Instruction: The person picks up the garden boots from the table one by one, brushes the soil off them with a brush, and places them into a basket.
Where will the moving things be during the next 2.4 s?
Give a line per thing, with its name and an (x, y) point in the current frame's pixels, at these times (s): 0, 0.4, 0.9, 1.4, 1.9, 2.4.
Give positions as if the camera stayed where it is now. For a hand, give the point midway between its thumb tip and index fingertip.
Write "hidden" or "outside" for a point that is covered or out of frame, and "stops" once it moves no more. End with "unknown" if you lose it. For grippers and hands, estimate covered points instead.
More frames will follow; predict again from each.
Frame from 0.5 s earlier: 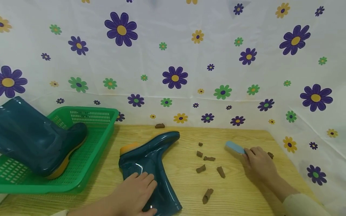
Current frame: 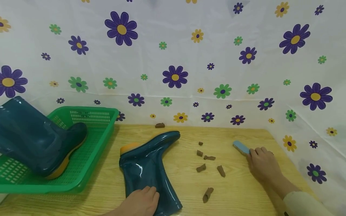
dark teal rubber boot: (149, 170) (149, 170) (148, 167) (138, 144) (135, 137) (117, 124)
left hand: (155, 204) (155, 208) (154, 206) (128, 149) (108, 126) (92, 110)

